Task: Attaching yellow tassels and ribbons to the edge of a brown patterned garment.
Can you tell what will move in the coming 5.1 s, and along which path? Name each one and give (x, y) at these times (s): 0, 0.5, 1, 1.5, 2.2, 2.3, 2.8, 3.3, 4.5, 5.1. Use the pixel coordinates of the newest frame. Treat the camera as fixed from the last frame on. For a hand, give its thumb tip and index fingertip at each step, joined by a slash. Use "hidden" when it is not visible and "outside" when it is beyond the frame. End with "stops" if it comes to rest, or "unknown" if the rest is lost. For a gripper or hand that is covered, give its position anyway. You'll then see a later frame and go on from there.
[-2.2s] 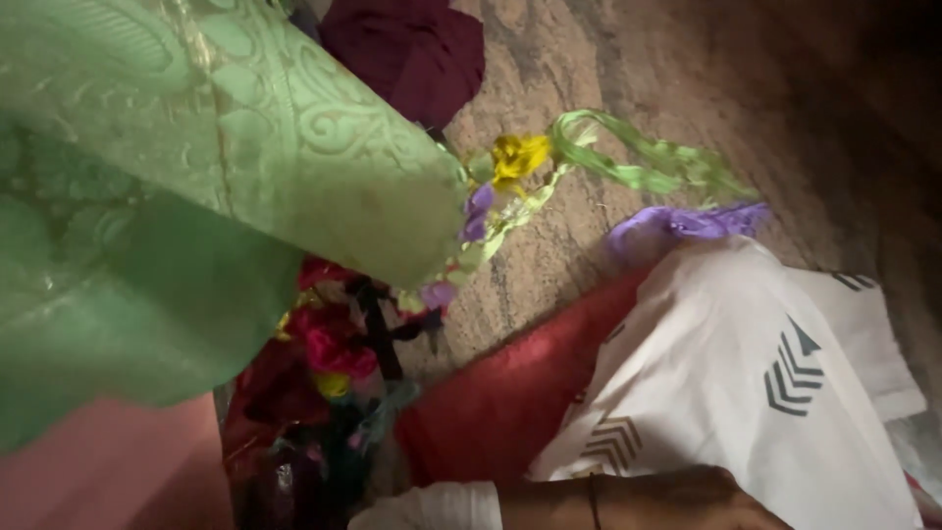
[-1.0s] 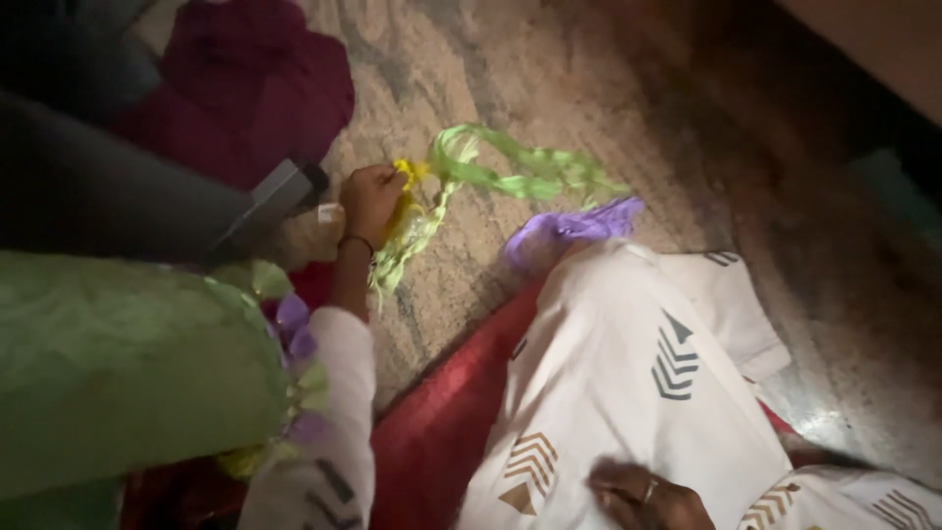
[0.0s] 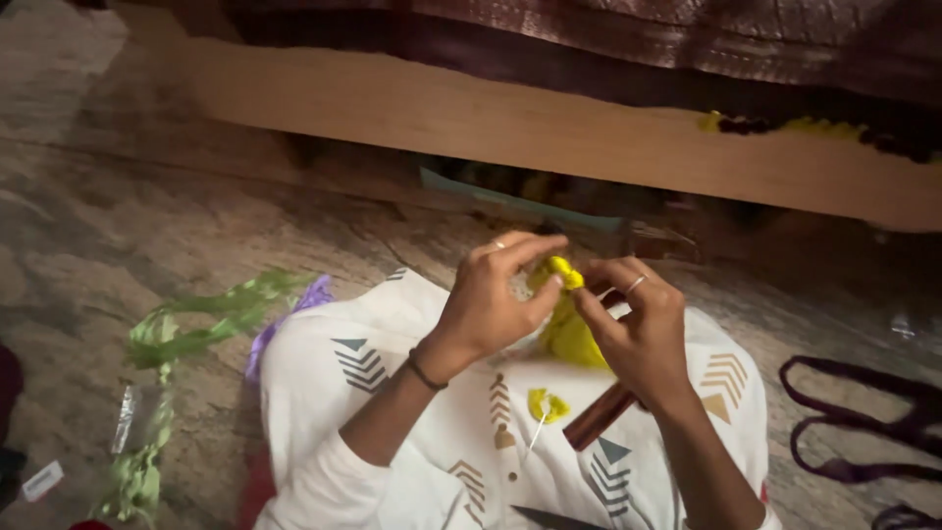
large yellow thread bundle: (568, 312) (584, 322) (590, 316) (590, 331) (584, 342) (588, 340) (555, 322) (584, 286) (624, 290) (630, 283)
left hand: (553, 276)/(557, 242) (566, 290)/(562, 269) (554, 295)/(552, 282) (571, 328)/(570, 317) (583, 311)/(590, 304) (581, 279)/(584, 275) (557, 247)/(564, 247) (455, 300)/(465, 286) (682, 224)/(754, 235) (684, 191)/(728, 192)
right hand: (582, 290)/(585, 269) (588, 301)/(591, 280) (603, 308)/(605, 291) (609, 333)/(596, 296) (630, 308)/(595, 313) (614, 330)/(595, 330) (569, 324)/(549, 310) (642, 270)/(648, 299) (655, 346)/(641, 310) (668, 280)/(651, 252)

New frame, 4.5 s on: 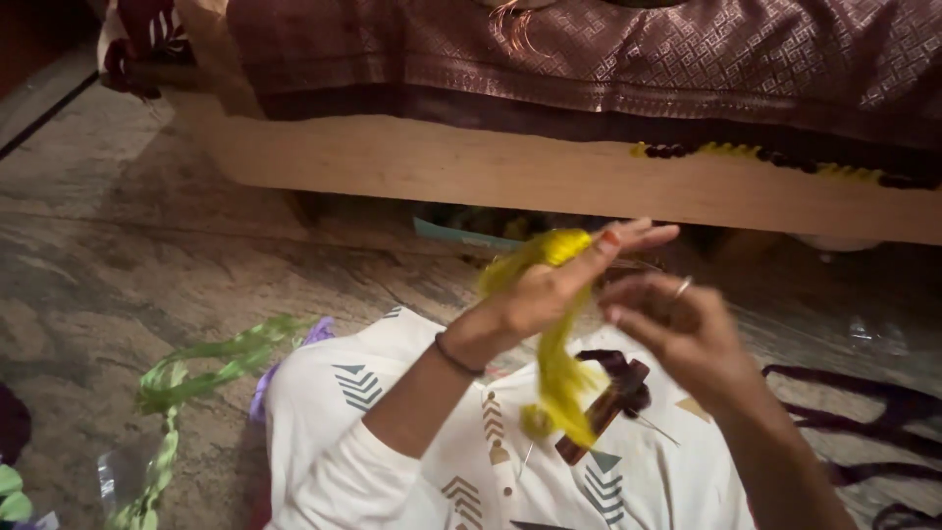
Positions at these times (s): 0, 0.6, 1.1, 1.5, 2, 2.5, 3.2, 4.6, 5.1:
large yellow thread bundle: (552, 272) (560, 268) (519, 232) (515, 235) (497, 235) (479, 228) (488, 244) (511, 214) (507, 209)
left hand: (600, 229)/(661, 238) (598, 205)/(641, 207) (557, 182)/(597, 190) (550, 182)/(580, 187) (524, 190)/(543, 189) (520, 190)/(547, 212) (545, 219)/(557, 216) (582, 204)/(603, 173) (568, 164)/(594, 176)
right hand: (606, 335)/(596, 309) (603, 276)/(592, 256) (583, 275)/(568, 271) (579, 265)/(565, 248) (562, 272)/(555, 268) (587, 403)/(573, 414) (560, 293)/(545, 292) (573, 251)/(564, 248) (576, 244)/(570, 243)

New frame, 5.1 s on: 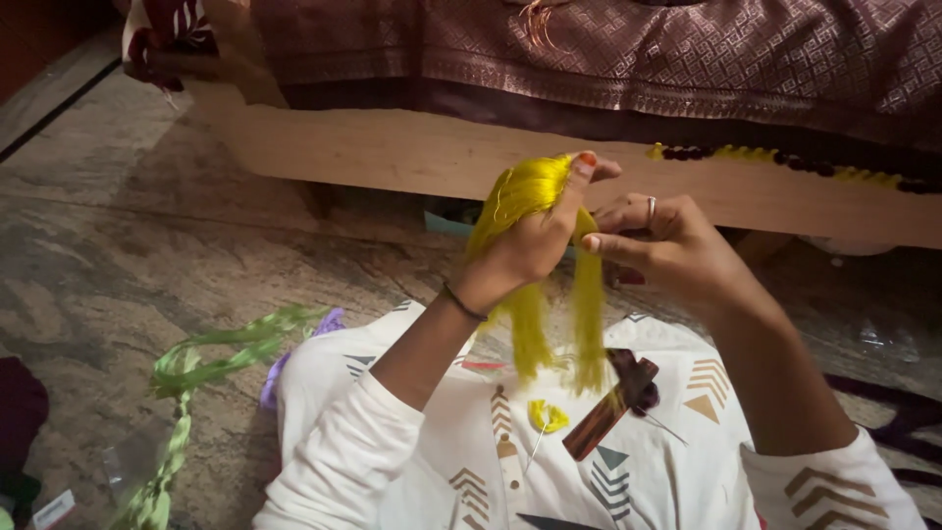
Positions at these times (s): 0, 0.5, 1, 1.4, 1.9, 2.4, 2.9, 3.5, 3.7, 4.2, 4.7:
large yellow thread bundle: (524, 203) (520, 198) (515, 201) (513, 199) (510, 202) (508, 208) (516, 243) (469, 233) (479, 243) (479, 239) (464, 249)
left hand: (589, 158)/(614, 172) (570, 153)/(603, 183) (560, 156)/(586, 148) (555, 154)/(572, 153) (552, 165)/(581, 175) (550, 170)/(581, 203) (584, 209)/(601, 224) (497, 187)/(535, 188) (513, 198)/(550, 164) (529, 201)/(546, 174) (491, 204)/(515, 220)
right hand: (593, 240)/(586, 240) (592, 252)/(589, 254) (591, 251)/(588, 251) (588, 238)/(573, 228) (593, 260)/(575, 263) (601, 271)/(581, 282) (616, 340)/(611, 322) (594, 340)/(582, 335) (612, 312)/(610, 290) (556, 296)/(538, 303) (581, 355)/(560, 376)

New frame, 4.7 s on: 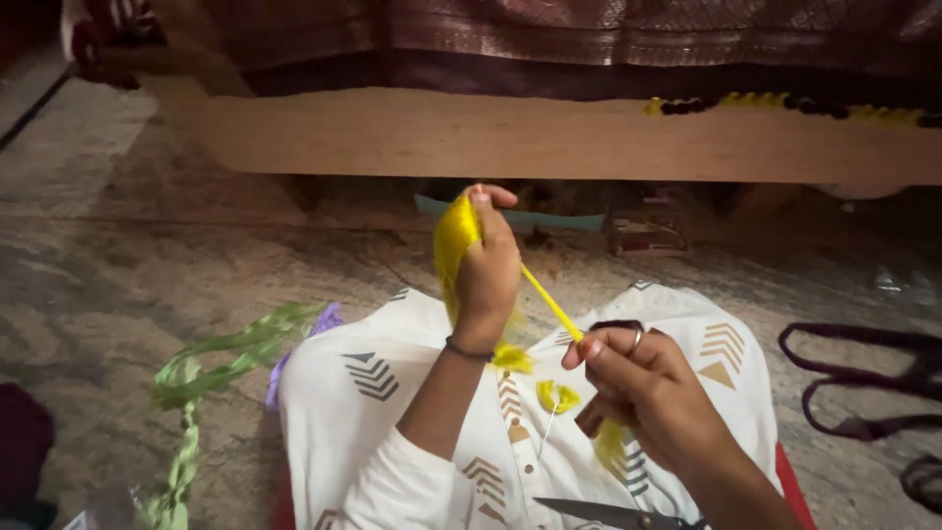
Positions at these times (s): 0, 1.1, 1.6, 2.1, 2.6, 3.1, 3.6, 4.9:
large yellow thread bundle: (458, 240) (535, 426) (531, 424) (547, 422) (489, 368) (477, 354) (614, 276) (515, 216)
thin yellow thread strand: (562, 317) hidden hidden outside hidden hidden hidden hidden
left hand: (483, 189)/(511, 204) (489, 425)/(512, 429) (487, 437)/(502, 441) (512, 388)/(530, 380) (472, 314)/(484, 308) (434, 296)/(438, 292) (457, 309)/(468, 301) (576, 162)/(618, 153)

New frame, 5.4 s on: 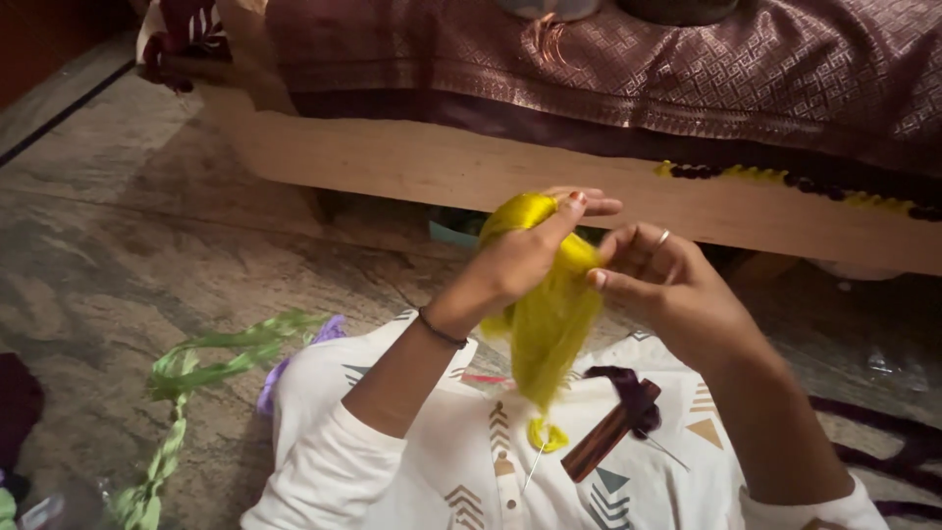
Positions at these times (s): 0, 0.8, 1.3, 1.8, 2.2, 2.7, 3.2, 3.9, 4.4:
large yellow thread bundle: (537, 250) (513, 228) (495, 229) (500, 226) (505, 228) (512, 232) (508, 228) (499, 234) (505, 250)
left hand: (579, 196)/(612, 208) (558, 188)/(578, 180) (539, 189)/(570, 198) (540, 188)/(568, 191) (549, 193)/(574, 202) (551, 201)/(574, 209) (552, 201)/(574, 209) (537, 193)/(569, 231) (562, 210)/(579, 243)
right hand: (592, 279)/(592, 268) (557, 269)/(549, 258) (558, 270)/(545, 273) (544, 275)/(546, 235) (569, 278)/(564, 269) (555, 282)/(551, 276) (560, 277)/(548, 267) (588, 351)/(569, 366) (609, 491)/(572, 459)

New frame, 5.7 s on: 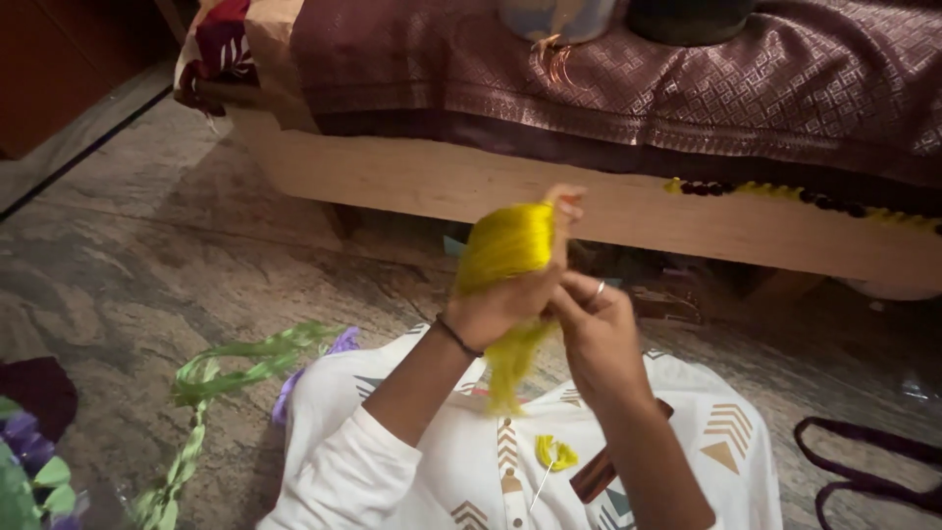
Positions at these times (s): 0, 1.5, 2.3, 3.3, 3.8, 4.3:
large yellow thread bundle: (508, 247) (509, 341) (453, 326) (469, 378) (502, 406) (520, 403)
thin yellow thread strand: hidden hidden (566, 404) hidden hidden outside
left hand: (572, 211)/(587, 193) (557, 308)/(572, 286) (474, 293)/(500, 310) (396, 348)/(416, 340) (417, 356)/(431, 357) (443, 332)/(448, 363)
right hand: (548, 290)/(536, 280) (578, 391)/(568, 367) (623, 453)/(607, 467) unknown

